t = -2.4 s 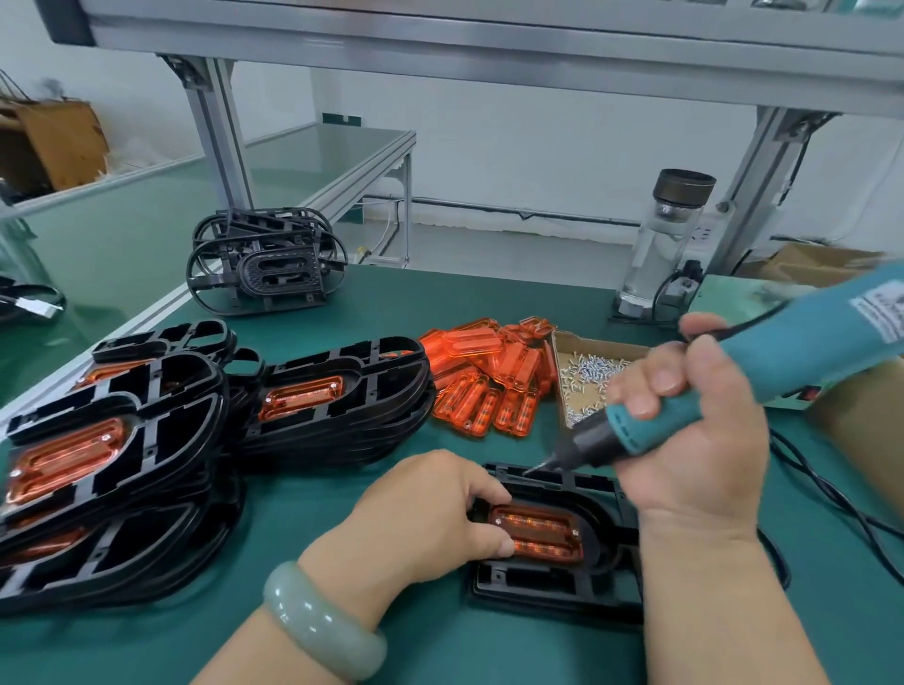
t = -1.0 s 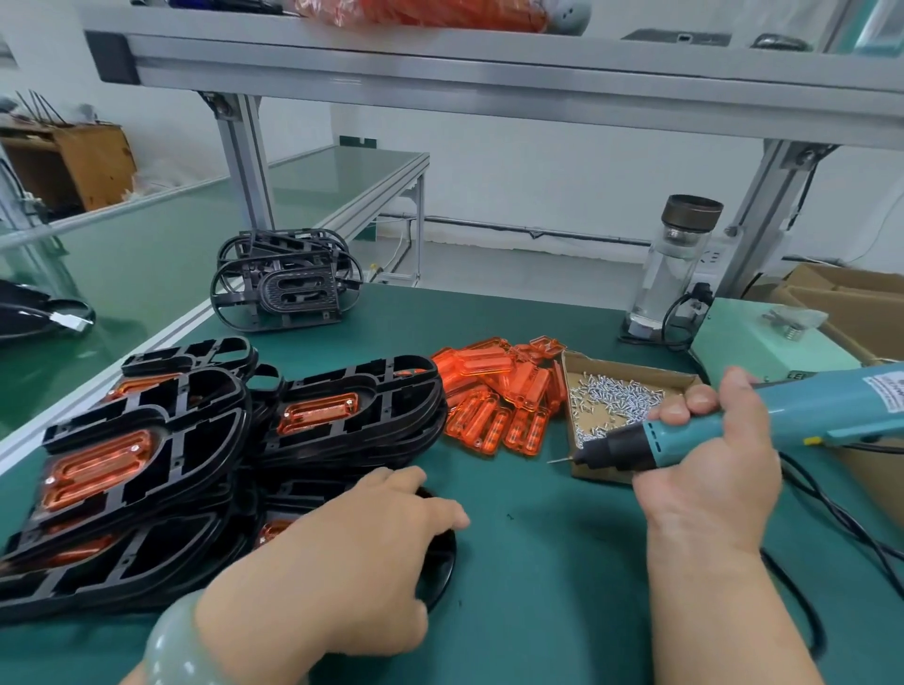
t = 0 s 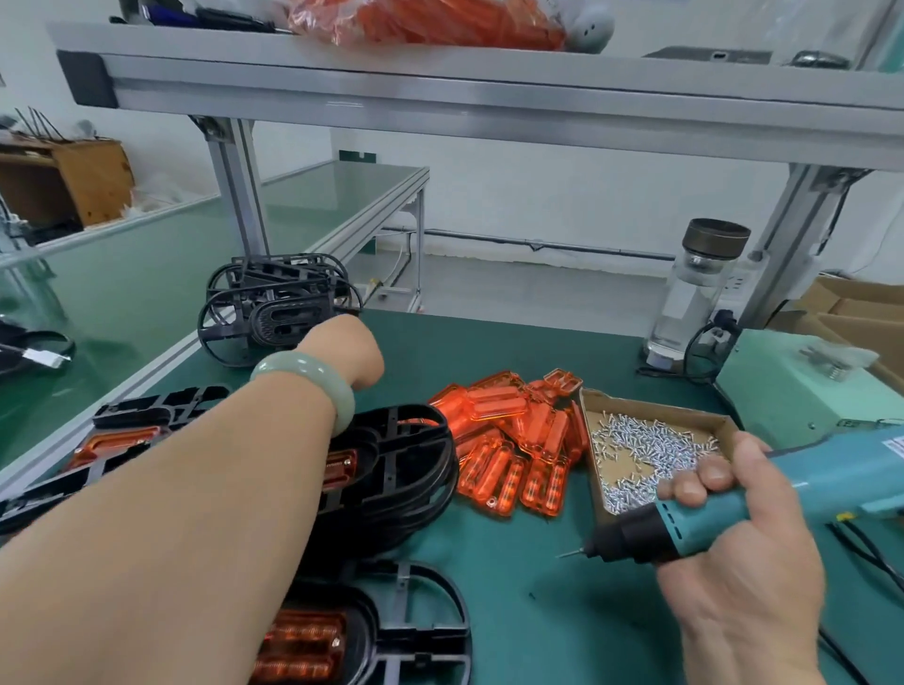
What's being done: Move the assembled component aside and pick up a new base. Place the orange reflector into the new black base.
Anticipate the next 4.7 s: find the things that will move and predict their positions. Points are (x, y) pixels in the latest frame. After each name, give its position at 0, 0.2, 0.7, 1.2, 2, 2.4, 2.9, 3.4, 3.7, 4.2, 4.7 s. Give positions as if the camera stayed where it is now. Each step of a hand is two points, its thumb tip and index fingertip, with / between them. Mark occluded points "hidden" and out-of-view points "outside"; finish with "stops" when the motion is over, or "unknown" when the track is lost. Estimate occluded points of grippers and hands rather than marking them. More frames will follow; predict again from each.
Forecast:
teal electric screwdriver: (777, 494) (744, 502) (723, 505) (730, 500) (786, 493) (831, 502) (889, 510) outside (903, 526) (893, 527) (877, 524)
black plastic base: (278, 319) (278, 319) (278, 319) (274, 330) (431, 321) (499, 352) (550, 478) (667, 644) (632, 665) (601, 667) (601, 667)
left hand: (351, 353)/(352, 370) (333, 375)/(325, 390) (339, 387)/(319, 363) (322, 377)/(309, 369) (425, 294)/(426, 291) (437, 322)/(476, 310) (522, 484)/(490, 388) (649, 677)/(602, 583) outside/(649, 610) (601, 558)/(607, 541) (540, 461)/(563, 438)
right hand: (736, 433)/(747, 447) (725, 435)/(733, 448) (714, 432)/(712, 438) (711, 436)/(705, 433) (749, 435)/(763, 452) (800, 436)/(806, 455) (867, 448)/(867, 458) (895, 462)/(903, 483) (884, 458)/(889, 479) (868, 453)/(876, 476) (859, 455)/(867, 475)

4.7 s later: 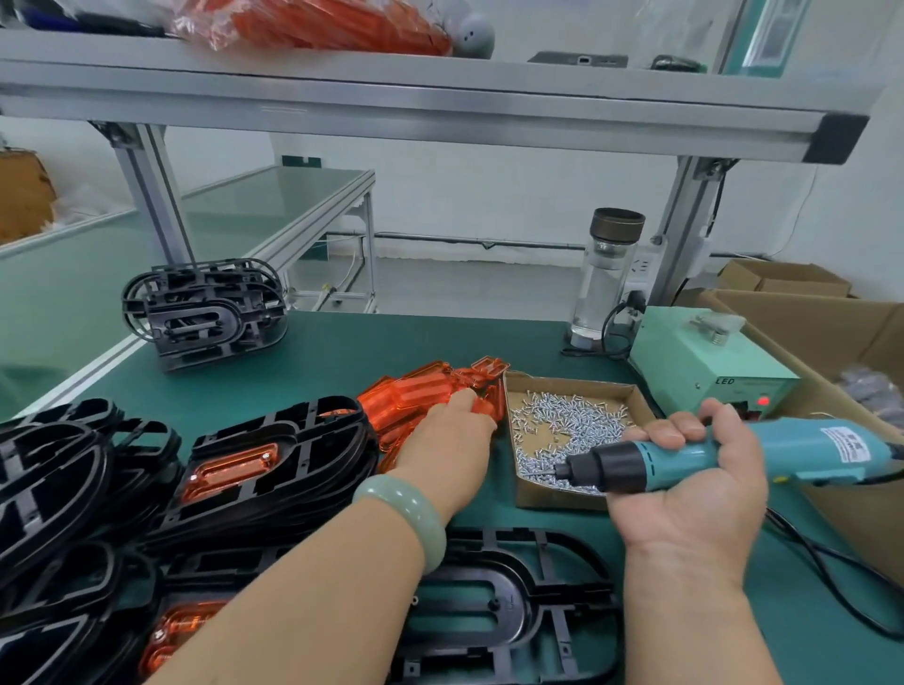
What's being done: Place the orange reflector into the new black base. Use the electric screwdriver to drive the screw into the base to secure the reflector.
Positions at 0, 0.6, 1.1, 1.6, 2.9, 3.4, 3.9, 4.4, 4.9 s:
teal electric screwdriver: (720, 456) (676, 445) (659, 446) (657, 444) (671, 443) (669, 443) (683, 438) (687, 438) (678, 437)
orange reflector: (473, 400) (467, 411) (482, 443) (485, 468) (455, 613) (453, 610) (458, 610) (473, 610) (473, 610)
left hand: (463, 439)/(486, 417) (447, 405)/(471, 392) (456, 422)/(493, 409) (449, 436)/(494, 428) (479, 545)/(480, 544) (472, 538)/(478, 530) (481, 533)/(488, 527) (528, 431)/(536, 428) (560, 423)/(561, 431)
right hand: (707, 400)/(711, 416) (646, 390)/(654, 408) (629, 393)/(638, 408) (628, 393)/(637, 412) (636, 393)/(645, 408) (635, 393)/(643, 407) (644, 392)/(653, 407) (642, 395)/(651, 410) (631, 393)/(639, 404)

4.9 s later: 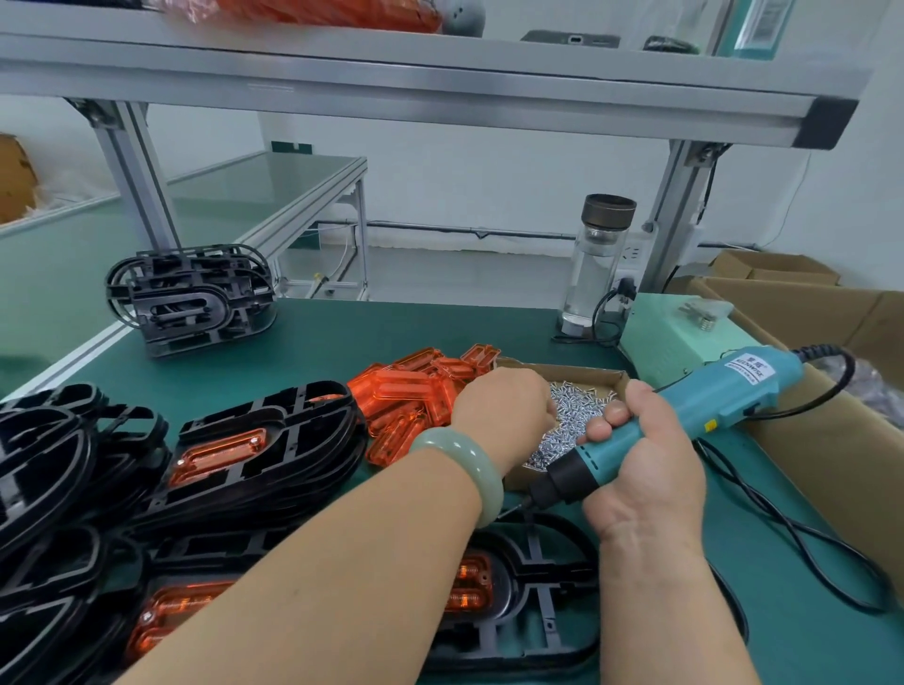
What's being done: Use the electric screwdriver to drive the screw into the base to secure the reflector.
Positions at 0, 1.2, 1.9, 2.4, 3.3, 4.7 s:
teal electric screwdriver: (664, 419) (661, 424) (657, 433) (654, 431) (659, 420) (601, 384)
small silver screw: hidden hidden (460, 475) (468, 479) (479, 486) (490, 573)
left hand: (549, 407)/(550, 416) (523, 380)/(544, 361) (431, 466)/(456, 465) (462, 486)/(480, 479) (466, 474)/(490, 509) (475, 551)/(475, 530)
right hand: (619, 377)/(627, 388) (617, 377)/(626, 388) (646, 379)/(650, 387) (642, 378)/(643, 382) (637, 371)/(639, 370) (536, 393)/(540, 381)

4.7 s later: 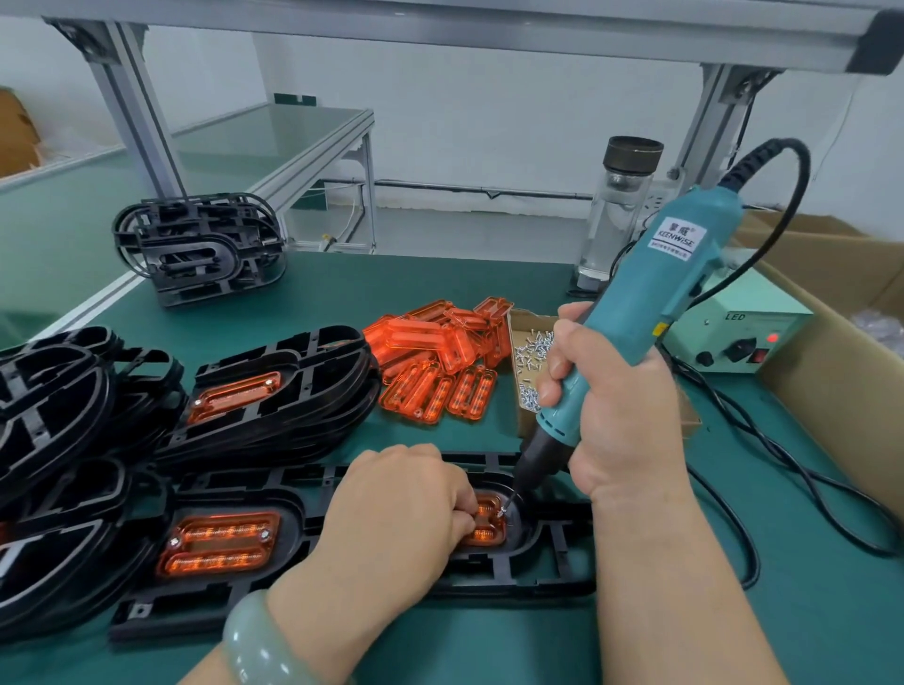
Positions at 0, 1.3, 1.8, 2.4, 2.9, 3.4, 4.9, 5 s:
teal electric screwdriver: (624, 322) (577, 312) (593, 314) (682, 330) (678, 337) (679, 338) (681, 376) (678, 376)
left hand: (488, 491)/(489, 472) (487, 488)/(488, 475) (485, 489)/(484, 478) (479, 446)/(481, 453) (539, 375)/(560, 377) (536, 369)/(542, 373) (454, 411)/(477, 405) (468, 417)/(487, 408)
right hand: (555, 332)/(559, 320) (477, 372)/(496, 357) (503, 353)/(510, 329) (611, 317)/(618, 306) (616, 319)/(628, 315) (611, 322)/(625, 318) (667, 321)/(674, 332) (668, 322)/(674, 331)

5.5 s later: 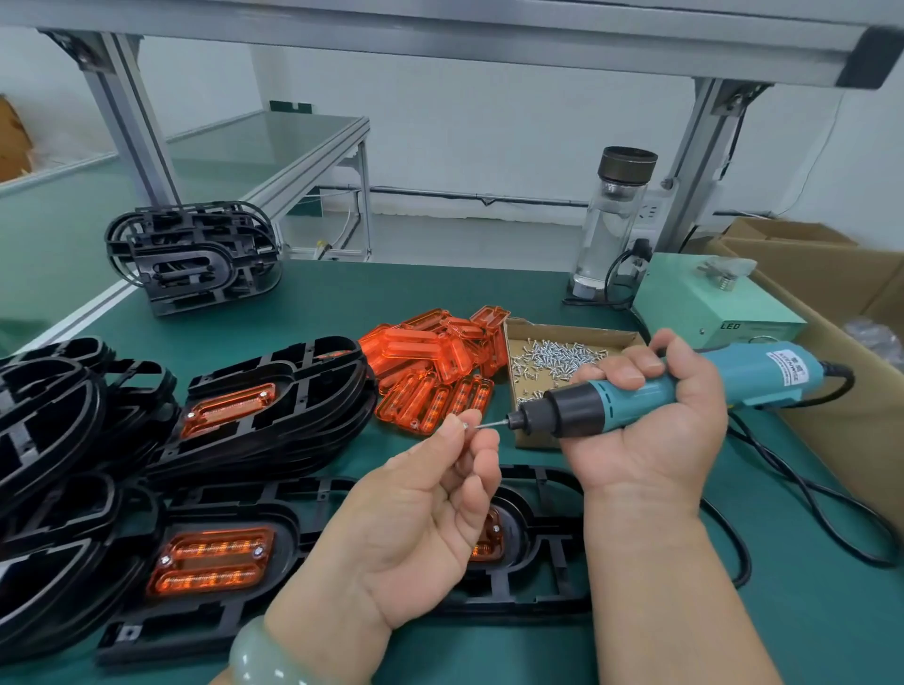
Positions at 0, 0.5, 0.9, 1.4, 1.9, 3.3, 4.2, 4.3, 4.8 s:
teal electric screwdriver: (670, 390) (674, 387) (678, 384) (682, 382) (676, 388) (608, 349) (589, 348) (586, 347) (579, 340)
orange reflector: (483, 537) (483, 537) (483, 537) (483, 537) (483, 537) (471, 522) stops
small silver screw: (496, 531) (496, 531) (496, 531) (496, 531) (496, 531) (512, 521) stops
small silver screw: (472, 428) (473, 429) (477, 431) (479, 430) (475, 427) (441, 506) (432, 517) stops
left hand: (468, 419)/(489, 417) (473, 425)/(496, 426) (471, 426)/(492, 427) (475, 418)/(495, 438) (464, 422)/(480, 419) (491, 622)/(497, 584) (495, 599)/(515, 594) (501, 615)/(517, 597) (503, 677)/(514, 605)
right hand: (659, 334)/(666, 341) (660, 332)/(665, 337) (660, 333)/(668, 334) (657, 333)/(664, 332) (656, 338)/(664, 340) (537, 343)/(548, 336) (508, 351)/(517, 339) (506, 349)/(515, 339) (495, 352)/(500, 339)

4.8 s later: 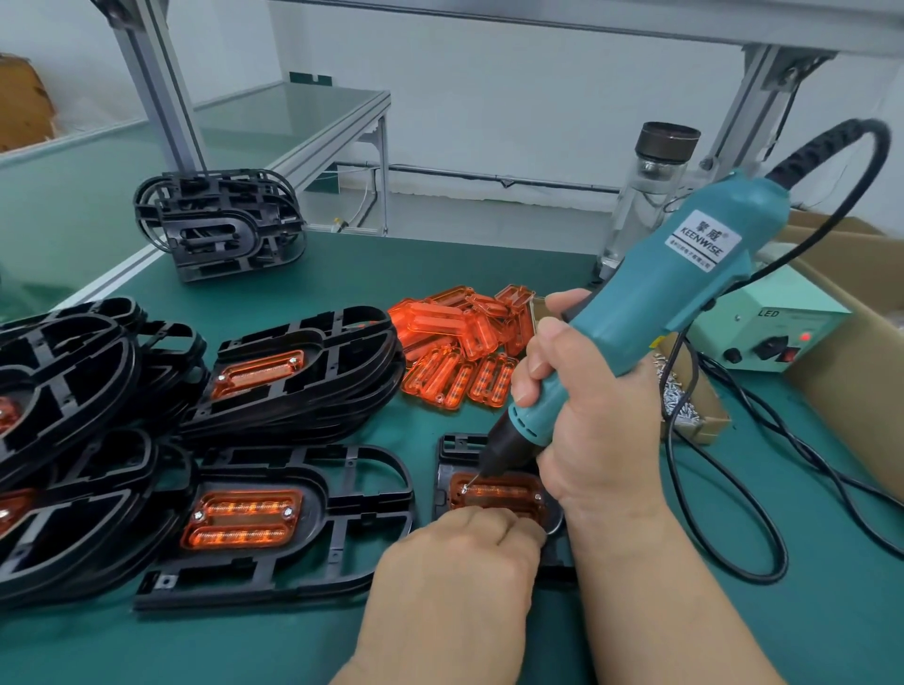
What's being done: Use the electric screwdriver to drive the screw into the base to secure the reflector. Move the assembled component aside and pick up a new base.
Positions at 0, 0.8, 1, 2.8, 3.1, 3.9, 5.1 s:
teal electric screwdriver: (626, 314) (522, 299) (543, 302) (665, 321) (747, 334) hidden (703, 359)
black plastic base: (540, 506) (540, 506) (540, 506) (547, 492) (561, 495) hidden (290, 514)
orange reflector: (497, 496) (497, 496) (497, 496) (498, 470) (524, 476) hidden hidden
left hand: (525, 646)/(539, 578) (515, 635)/(519, 582) (520, 640)/(522, 581) (498, 532)/(509, 512) (542, 514)/(537, 477) unknown
right hand: (535, 324)/(543, 310) (436, 351)/(433, 320) (455, 350)/(470, 337) (521, 330)/(542, 295) (689, 285)/(698, 281) unknown

